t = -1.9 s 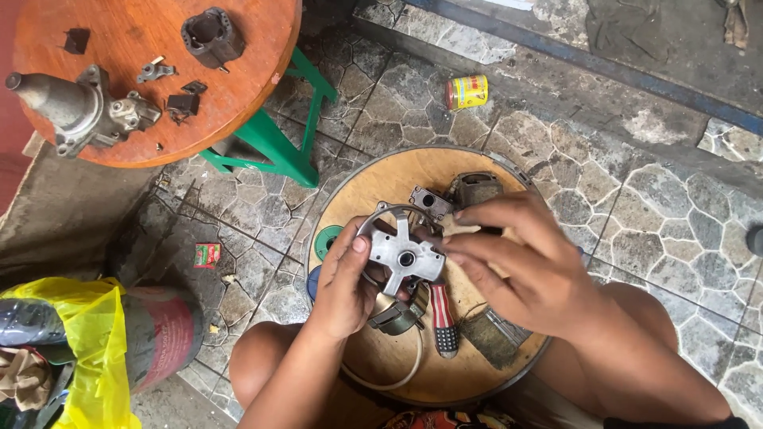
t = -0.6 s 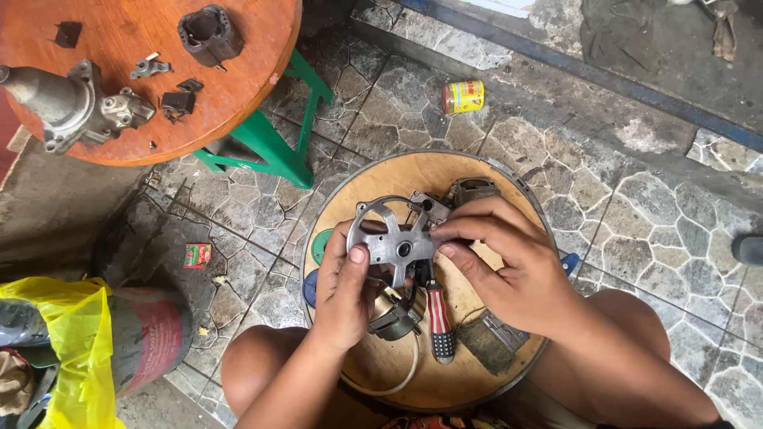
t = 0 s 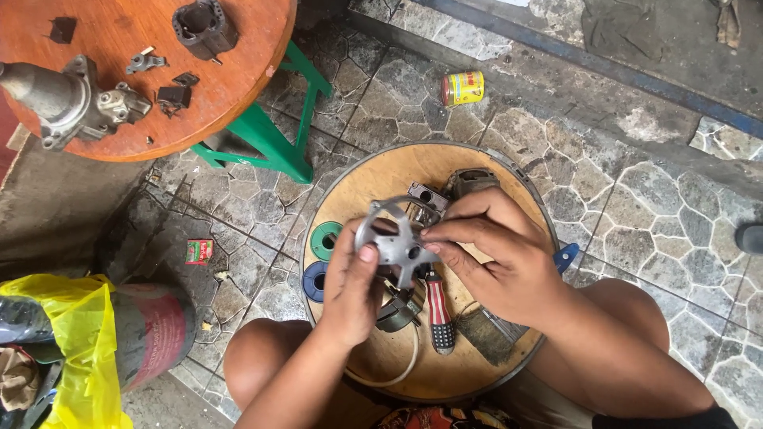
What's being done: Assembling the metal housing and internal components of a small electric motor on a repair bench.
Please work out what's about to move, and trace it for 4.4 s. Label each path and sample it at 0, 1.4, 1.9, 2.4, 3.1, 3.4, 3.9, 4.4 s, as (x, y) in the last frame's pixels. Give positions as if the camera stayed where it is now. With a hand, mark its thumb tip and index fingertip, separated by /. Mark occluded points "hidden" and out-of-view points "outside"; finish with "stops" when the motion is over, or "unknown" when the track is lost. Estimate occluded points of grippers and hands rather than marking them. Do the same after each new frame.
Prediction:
silver spoked motor housing cover: (398, 243) (403, 244) (400, 250) (401, 247) (411, 248) (409, 245) (412, 248) (417, 253)
small piece of sandpaper: (421, 237) (437, 220) (464, 207) (424, 242) (420, 246) stops
left hand: (373, 251)/(386, 235) (370, 246)/(387, 237) (363, 248)/(385, 237) (369, 243)/(388, 235) (392, 251)/(413, 241) (383, 253)/(407, 238) (389, 257)/(413, 241) (394, 259)/(418, 243)
right hand: (435, 244)/(428, 231) (443, 229)/(446, 218) (471, 208)/(476, 193) (442, 250)/(430, 233) (430, 273)/(418, 259) (422, 272)/(417, 261) (419, 264)/(428, 246) (428, 262)/(432, 245)

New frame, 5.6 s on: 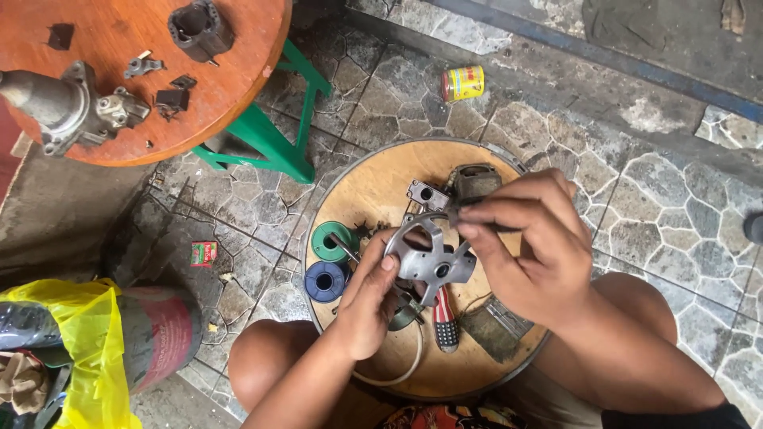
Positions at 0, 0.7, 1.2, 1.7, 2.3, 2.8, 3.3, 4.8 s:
silver spoked motor housing cover: (429, 257) (407, 242) (411, 246) (410, 247) (415, 240) stops
small piece of sandpaper: (454, 214) (403, 270) (417, 258) (419, 246) (405, 273) (409, 266) (421, 245) (418, 265)
left hand: (394, 258)/(418, 244) (377, 254)/(408, 238) (381, 258)/(408, 238) (385, 255)/(411, 239) (388, 260)/(417, 238) (389, 256)/(418, 235) (393, 256)/(420, 236) (396, 259)/(425, 239)
right hand: (458, 229)/(472, 216) (413, 280)/(416, 263) (414, 269)/(430, 260) (421, 258)/(433, 249) (409, 282)/(419, 268) (413, 271)/(429, 263) (422, 260)/(439, 244) (421, 277)/(428, 266)

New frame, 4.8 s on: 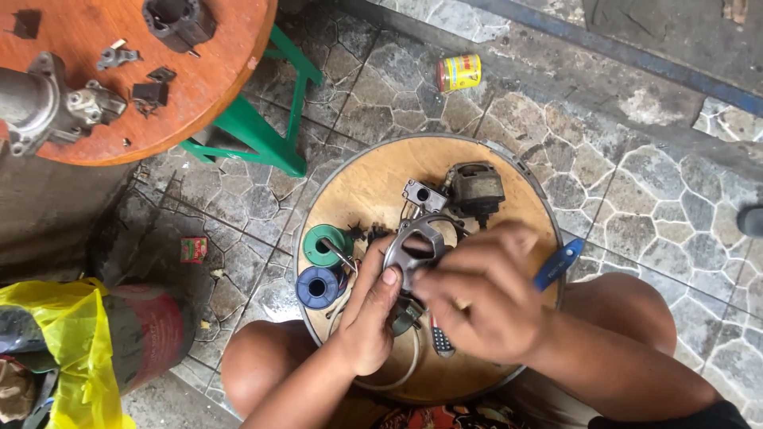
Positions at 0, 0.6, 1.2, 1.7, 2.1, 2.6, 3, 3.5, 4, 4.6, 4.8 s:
silver spoked motor housing cover: (417, 248) (412, 255) (408, 246) (396, 243) (388, 241) (396, 241) (397, 239) (423, 248) (434, 290) (421, 322) (420, 340)
small piece of sandpaper: (415, 279) (422, 254) (409, 276) (442, 242) (413, 260) (396, 290) (388, 291) (421, 304) (433, 351) (459, 338) (440, 353)
left hand: (391, 272)/(422, 248) (382, 269)/(411, 243) (378, 269)/(407, 247) (346, 251)/(380, 229) (343, 252)/(369, 228) (357, 254)/(382, 235) (357, 246)/(381, 228) (397, 258)/(413, 224) (415, 319)/(428, 274) (427, 369)/(422, 329) (395, 387)/(415, 341)
right hand: (418, 291)/(426, 280) (428, 269)/(440, 252) (414, 290)/(424, 274) (446, 244)/(457, 237) (414, 267)/(424, 260) (405, 301)/(410, 286) (394, 306)/(399, 289) (436, 312)/(435, 306) (447, 366)/(453, 345) (466, 352)/(477, 327) (442, 369)/(455, 349)

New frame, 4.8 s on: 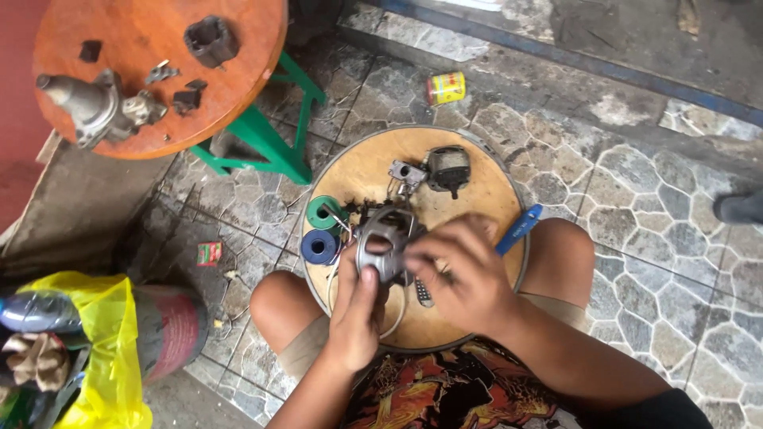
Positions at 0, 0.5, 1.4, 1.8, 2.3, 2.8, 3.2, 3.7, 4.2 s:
silver spoked motor housing cover: (389, 244) (382, 271) (391, 280) (395, 279) (388, 283) (388, 274) (388, 269) (389, 271) (382, 276)
small piece of sandpaper: (404, 255) (404, 288) (404, 305) (416, 267) (407, 270) (409, 275) (387, 294) (390, 297) (402, 282)
left hand: (369, 273)/(386, 250) (369, 307)/(377, 276) (380, 306)/(389, 279) (384, 301)/(391, 279) (378, 303)/(394, 286) (375, 296)/(385, 278) (374, 297)/(385, 275) (374, 300)/(384, 279) (358, 295)/(371, 280)
right hand: (406, 266)/(416, 252) (406, 299)/(412, 283) (409, 313)/(413, 301) (422, 271)/(425, 262) (408, 277)/(417, 263) (412, 284)/(419, 270) (391, 299)/(395, 287) (396, 303)/(398, 287) (404, 290)/(413, 278)

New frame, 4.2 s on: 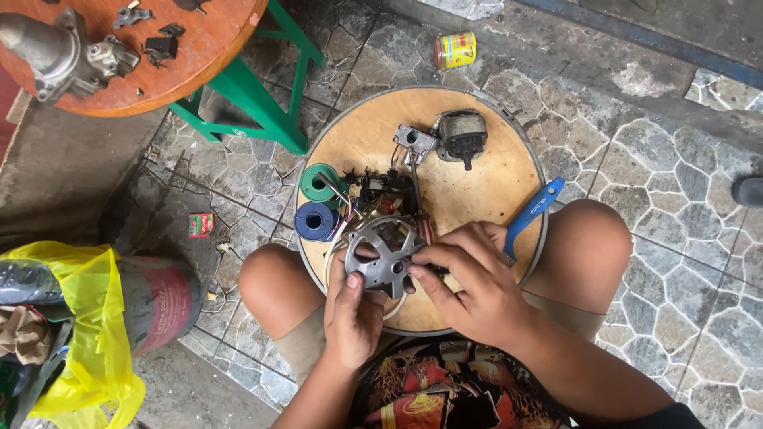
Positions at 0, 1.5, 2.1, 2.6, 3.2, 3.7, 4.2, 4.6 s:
silver spoked motor housing cover: (385, 256) (383, 258) (386, 263) (393, 265) (395, 271) (403, 272) (399, 260) (397, 264)
small piece of sandpaper: (409, 263) (418, 257) (412, 272) (402, 279) (410, 270) (413, 272) (394, 299) (405, 292)
left hand: (358, 276)/(373, 260) (354, 268)/(367, 250) (353, 271)/(368, 254) (368, 274)/(387, 268) (374, 288)/(391, 278) (388, 294)/(404, 280) (376, 286)/(392, 273) (374, 294)/(391, 281)
right hand: (411, 272)/(422, 260) (415, 266)/(426, 258) (412, 282)/(419, 274) (406, 286)/(406, 273) (413, 277)/(414, 266) (415, 285)/(424, 273) (404, 312)/(400, 294) (415, 300)/(418, 289)

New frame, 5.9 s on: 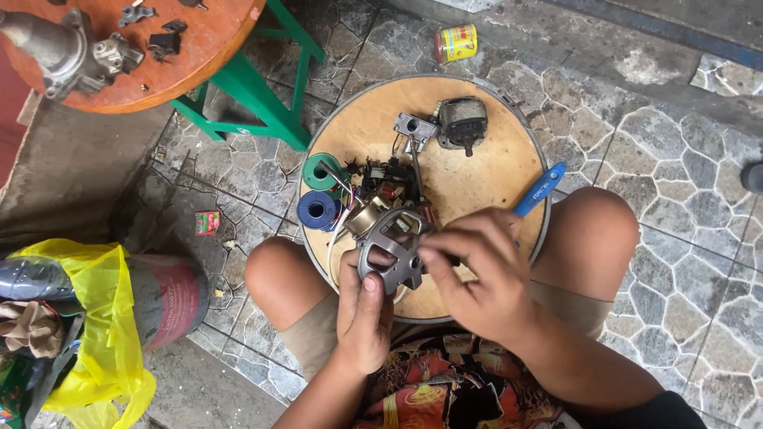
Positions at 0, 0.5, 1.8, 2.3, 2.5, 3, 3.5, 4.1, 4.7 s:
small piece of sandpaper: (421, 247) (425, 246) (430, 252) (425, 255) (422, 250) (416, 260) (410, 260) (399, 276) (413, 248)
left hand: (373, 279)/(386, 265) (365, 278)/(382, 265) (359, 273)/(378, 265) (373, 273)/(391, 263) (375, 273)/(393, 264) (376, 269)/(392, 259) (376, 270)/(392, 256) stops
right hand: (421, 253)/(430, 245) (426, 253)/(433, 243) (430, 259)/(441, 251) (430, 269)/(433, 250) (423, 262)/(432, 243) (418, 270)/(424, 260) (414, 271)/(419, 267) (405, 281)/(413, 280) (412, 258)/(421, 251)

